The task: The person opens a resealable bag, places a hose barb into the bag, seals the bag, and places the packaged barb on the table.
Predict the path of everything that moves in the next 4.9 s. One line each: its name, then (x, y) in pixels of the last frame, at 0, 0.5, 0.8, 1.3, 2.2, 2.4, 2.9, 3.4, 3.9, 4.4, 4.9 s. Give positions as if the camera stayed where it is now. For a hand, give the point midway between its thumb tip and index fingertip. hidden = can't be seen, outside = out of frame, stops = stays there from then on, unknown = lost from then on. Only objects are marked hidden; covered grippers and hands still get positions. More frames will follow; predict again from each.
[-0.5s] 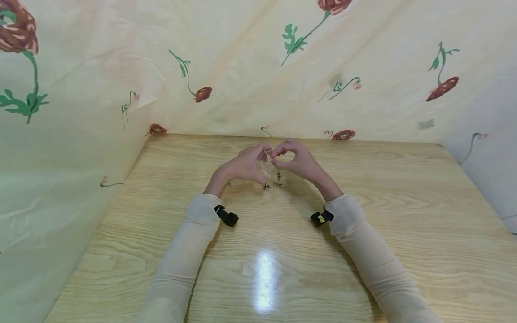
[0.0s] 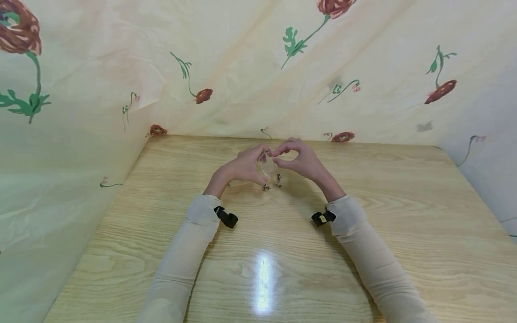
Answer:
right hand: (282, 158) (287, 157) (288, 164) (289, 176) (290, 188) stops

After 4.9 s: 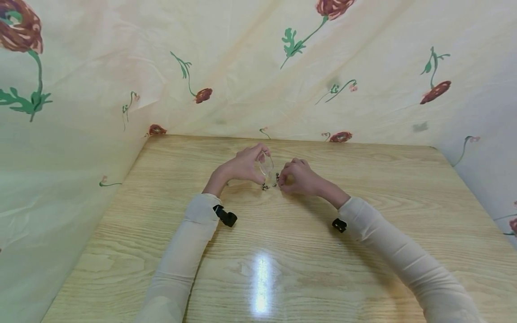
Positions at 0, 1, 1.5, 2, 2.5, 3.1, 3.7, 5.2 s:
small metal hose barb: (279, 185) (281, 170) (278, 160) (274, 155) (272, 153) (270, 157) (268, 159) hidden
right hand: (290, 187) (289, 171) (286, 161) (283, 156) (282, 154) (278, 158) stops

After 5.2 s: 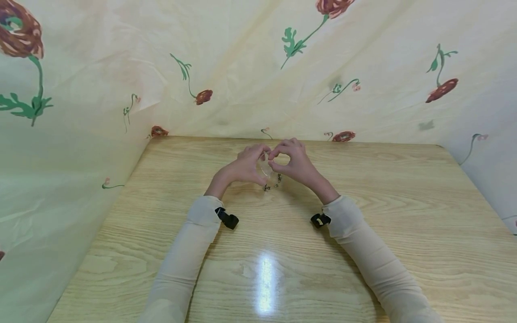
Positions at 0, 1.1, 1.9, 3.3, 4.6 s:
right hand: (277, 162) (286, 166) (287, 180) (285, 190) (288, 191)

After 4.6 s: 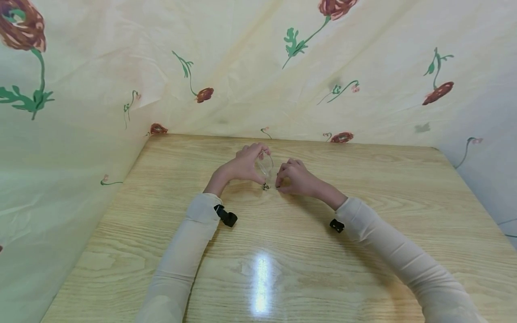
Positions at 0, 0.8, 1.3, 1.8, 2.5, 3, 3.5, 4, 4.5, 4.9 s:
small metal hose barb: (277, 187) (279, 187) (278, 185) (277, 180) (277, 170) (274, 164) (273, 160) (271, 159) stops
right hand: (287, 190) (288, 189) (287, 187) (286, 180) (285, 170) (283, 164) (281, 160) (279, 159) stops

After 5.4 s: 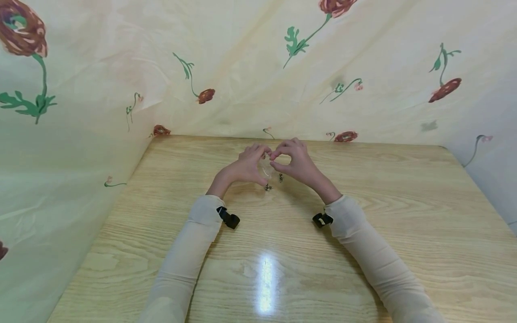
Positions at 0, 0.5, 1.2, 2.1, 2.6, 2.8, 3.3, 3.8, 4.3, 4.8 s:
right hand: (279, 162) (279, 162) (280, 163) (283, 171) (284, 179) (284, 183) (282, 187) (280, 191) (280, 193) (281, 195)

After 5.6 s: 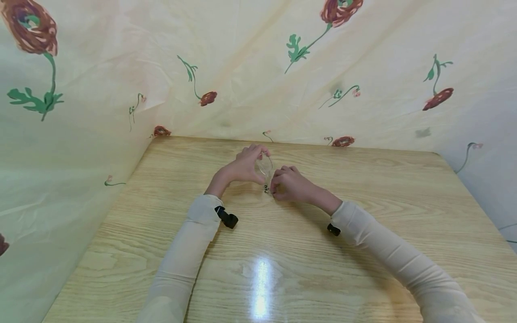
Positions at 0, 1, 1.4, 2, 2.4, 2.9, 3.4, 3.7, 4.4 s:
small metal hose barb: (272, 193) (275, 191) (276, 187) (278, 180) (278, 175) (275, 168) (273, 165) stops
right hand: (282, 196) (285, 191) (286, 187) (286, 180) (286, 176) (284, 168) (282, 166) stops

